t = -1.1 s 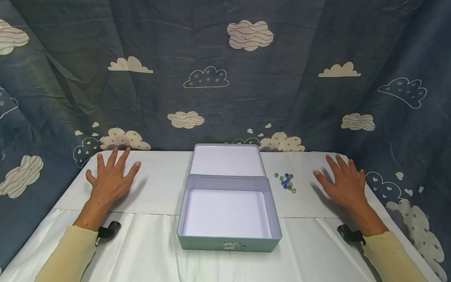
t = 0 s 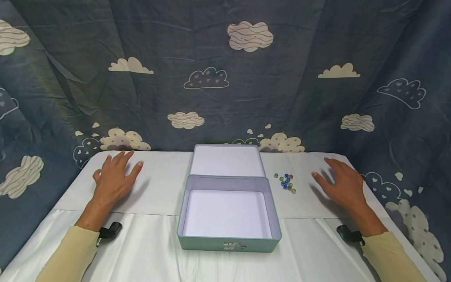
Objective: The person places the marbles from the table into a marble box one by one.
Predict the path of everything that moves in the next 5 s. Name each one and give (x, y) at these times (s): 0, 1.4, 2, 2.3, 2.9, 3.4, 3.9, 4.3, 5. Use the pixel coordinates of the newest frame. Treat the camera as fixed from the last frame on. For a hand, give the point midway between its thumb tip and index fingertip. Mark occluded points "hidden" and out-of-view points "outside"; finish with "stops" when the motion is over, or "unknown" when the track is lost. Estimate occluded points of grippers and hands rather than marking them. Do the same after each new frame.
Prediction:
left hand: (145, 156) (164, 162) (174, 167) (178, 170) (189, 177) (195, 183) stops
right hand: (325, 166) (316, 170) (309, 175) (305, 178) (301, 183) (300, 187) (298, 190) stops

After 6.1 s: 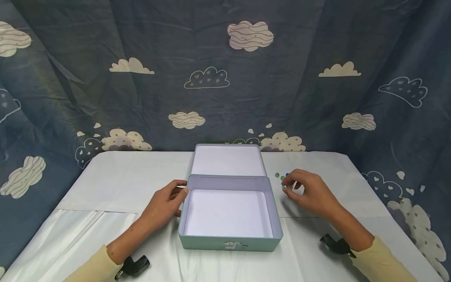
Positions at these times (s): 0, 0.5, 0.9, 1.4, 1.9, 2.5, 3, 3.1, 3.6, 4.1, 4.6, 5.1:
yellow-green glass marble: (284, 187) (277, 190) (271, 194) (270, 196) (256, 215) stops
dark gray-green glass marble: (291, 188) (291, 188) (291, 188) (291, 188) (291, 188) (291, 188) (291, 188) (290, 187) (290, 189) (291, 190) (288, 189) (281, 187)
right hand: (289, 188) (283, 190) (278, 194) (276, 196) (284, 188) (295, 183) (297, 186) (297, 187) (296, 190) (297, 192) (294, 189) (286, 188)

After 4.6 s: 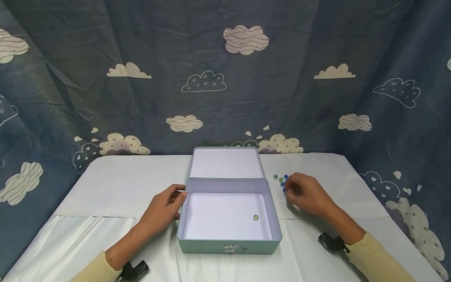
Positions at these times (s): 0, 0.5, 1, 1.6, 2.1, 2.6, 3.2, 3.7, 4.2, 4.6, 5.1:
dark gray-green glass marble: (286, 190) (279, 188) (270, 194) (263, 201) (247, 217) stops
right hand: (292, 191) (284, 189) (276, 194) (270, 201) (269, 203) (279, 190) (287, 184) (294, 184) (295, 188) stops

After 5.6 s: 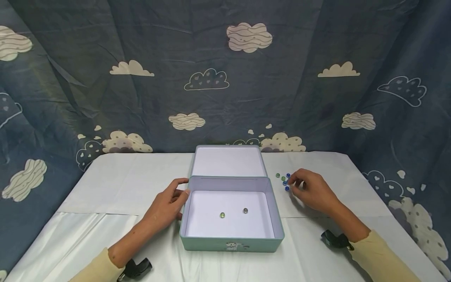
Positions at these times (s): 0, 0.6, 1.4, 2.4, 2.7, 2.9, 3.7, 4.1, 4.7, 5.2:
light green glass marble: (289, 184) (283, 183) (264, 203) (255, 209) (254, 213) (254, 212) stops
right hand: (295, 185) (288, 183) (270, 203) (262, 211) (261, 211) (262, 208) (288, 181) (291, 181) (293, 188) (293, 191)

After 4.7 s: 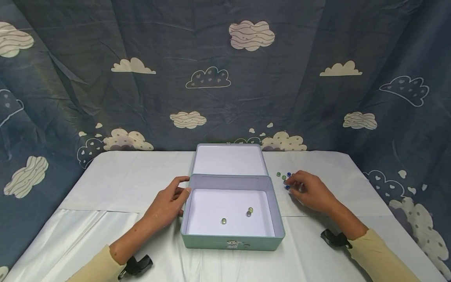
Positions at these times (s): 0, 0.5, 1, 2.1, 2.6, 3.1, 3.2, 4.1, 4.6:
dark blue glass marble: (288, 187) (288, 189) (289, 190) (284, 188) (279, 190) (273, 197) (272, 199) (273, 202) (230, 209)
right hand: (293, 187) (294, 190) (294, 191) (289, 188) (284, 190) (278, 197) (277, 199) (276, 203) (280, 197)

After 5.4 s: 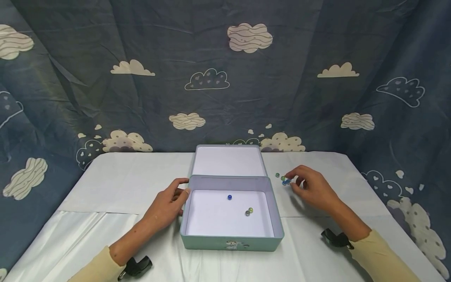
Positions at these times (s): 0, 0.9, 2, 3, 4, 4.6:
pale blue glass marble: (288, 182) (289, 183) (292, 188) (277, 188) (262, 196) (256, 212)
right hand: (294, 181) (296, 184) (298, 189) (283, 188) (268, 197) (267, 197)

